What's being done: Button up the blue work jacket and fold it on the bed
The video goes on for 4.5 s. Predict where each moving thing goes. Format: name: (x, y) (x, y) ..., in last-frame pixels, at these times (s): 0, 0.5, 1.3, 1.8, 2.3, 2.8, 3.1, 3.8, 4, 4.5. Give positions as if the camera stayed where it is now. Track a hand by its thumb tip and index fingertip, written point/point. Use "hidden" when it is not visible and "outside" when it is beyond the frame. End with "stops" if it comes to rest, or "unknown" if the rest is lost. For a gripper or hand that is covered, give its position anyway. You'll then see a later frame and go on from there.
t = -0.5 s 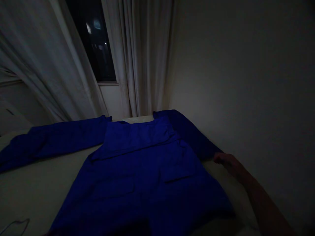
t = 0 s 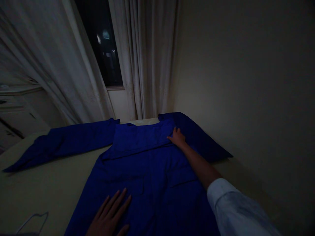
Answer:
blue work jacket with neon stripes: (150, 174) (144, 175) (146, 172) (148, 173) (146, 170) (147, 170) (148, 169) (151, 173) (151, 173) (153, 169)
left hand: (127, 219)/(132, 197) (126, 219)/(131, 196) (126, 217)/(131, 197) (126, 220)/(131, 198) (124, 215)/(131, 197) (124, 217)/(131, 196) (124, 217)/(131, 197) (133, 190)/(134, 189) (144, 157)/(147, 160) (150, 152)/(152, 152)
right hand: (168, 137)/(173, 129) (145, 119)/(146, 118) (167, 117)/(164, 115) (168, 126)/(168, 127) (145, 128)/(148, 123) (140, 125)/(141, 119) (143, 140)/(145, 135) (150, 161)/(148, 157) (152, 161)/(151, 156) (153, 156)/(154, 154)

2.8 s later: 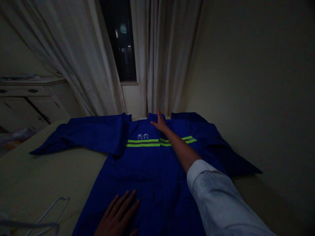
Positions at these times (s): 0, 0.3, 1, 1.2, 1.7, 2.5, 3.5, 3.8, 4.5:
blue work jacket with neon stripes: (158, 174) (159, 173) (162, 178) (163, 178) (164, 174) stops
left hand: (131, 220)/(140, 200) (132, 221)/(140, 201) (142, 193)/(143, 192) (156, 159)/(158, 162) (162, 154)/(163, 154) (163, 150)/(162, 151) (163, 152)/(163, 152) stops
right hand: (152, 123)/(154, 118) (154, 139)/(157, 134) (161, 164)/(159, 159) (163, 164)/(162, 159) (165, 159)/(165, 156) (162, 157)/(164, 157) (163, 157)/(162, 157) (163, 157)/(162, 156) (164, 155)/(166, 155)

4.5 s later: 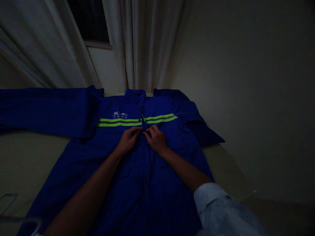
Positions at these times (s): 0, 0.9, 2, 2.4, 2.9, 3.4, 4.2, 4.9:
left hand: (141, 131)/(143, 129) (146, 143)/(144, 146) (144, 139)/(144, 140) (150, 151)/(140, 166) (148, 168)/(139, 177) (149, 171)/(143, 180) (152, 169)/(149, 178) (140, 159)/(138, 144)
right hand: (144, 133)/(145, 133) (141, 158)/(142, 156) (145, 151)/(146, 149) (138, 179)/(143, 173) (144, 192)/(143, 187) (147, 187)/(145, 188) (150, 177)/(153, 181) unknown

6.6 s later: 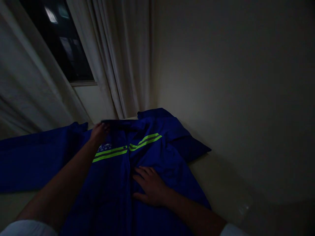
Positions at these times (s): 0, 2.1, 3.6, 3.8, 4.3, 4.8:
right hand: (131, 199)/(131, 177) (131, 197)/(131, 176) (130, 199)/(129, 175) (125, 201)/(128, 187) (136, 186)/(133, 182) (133, 189)/(130, 188)

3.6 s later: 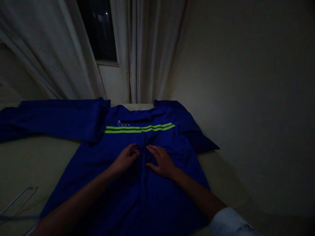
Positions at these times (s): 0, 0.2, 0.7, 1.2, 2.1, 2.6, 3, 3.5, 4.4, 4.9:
left hand: (141, 152)/(140, 145) (142, 154)/(144, 148) (134, 159)/(139, 149) (141, 162)/(143, 163) (140, 161)/(144, 159) (140, 160)/(142, 159) (138, 160)/(141, 159) (141, 163)/(144, 162) (137, 161)/(140, 162) (139, 164)/(143, 166)
right hand: (145, 166)/(146, 149) (141, 166)/(145, 157) (150, 159)/(148, 155) (148, 160)/(146, 159) (145, 161)/(144, 162) (145, 161)/(143, 161) (144, 161)/(143, 158) (145, 157)/(144, 159) (145, 159)/(142, 159) (145, 161)/(140, 157)

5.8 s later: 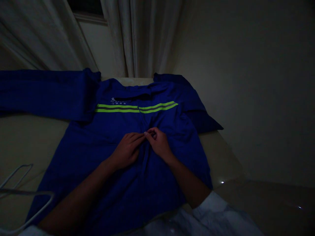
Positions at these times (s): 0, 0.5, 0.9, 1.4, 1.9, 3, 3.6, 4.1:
left hand: (136, 148)/(149, 136) (143, 134)/(145, 128) (136, 133)/(136, 130) (140, 164)/(143, 163) (140, 165)/(144, 161) (139, 167)/(141, 170) (139, 173)/(143, 174) (135, 169)/(143, 171)
right hand: (145, 132)/(146, 133) (147, 134)/(144, 126) (144, 169)/(141, 161) (147, 163)/(145, 162) (145, 161)/(144, 165) (145, 161)/(142, 160) (146, 161)/(144, 165) (155, 155)/(153, 148)

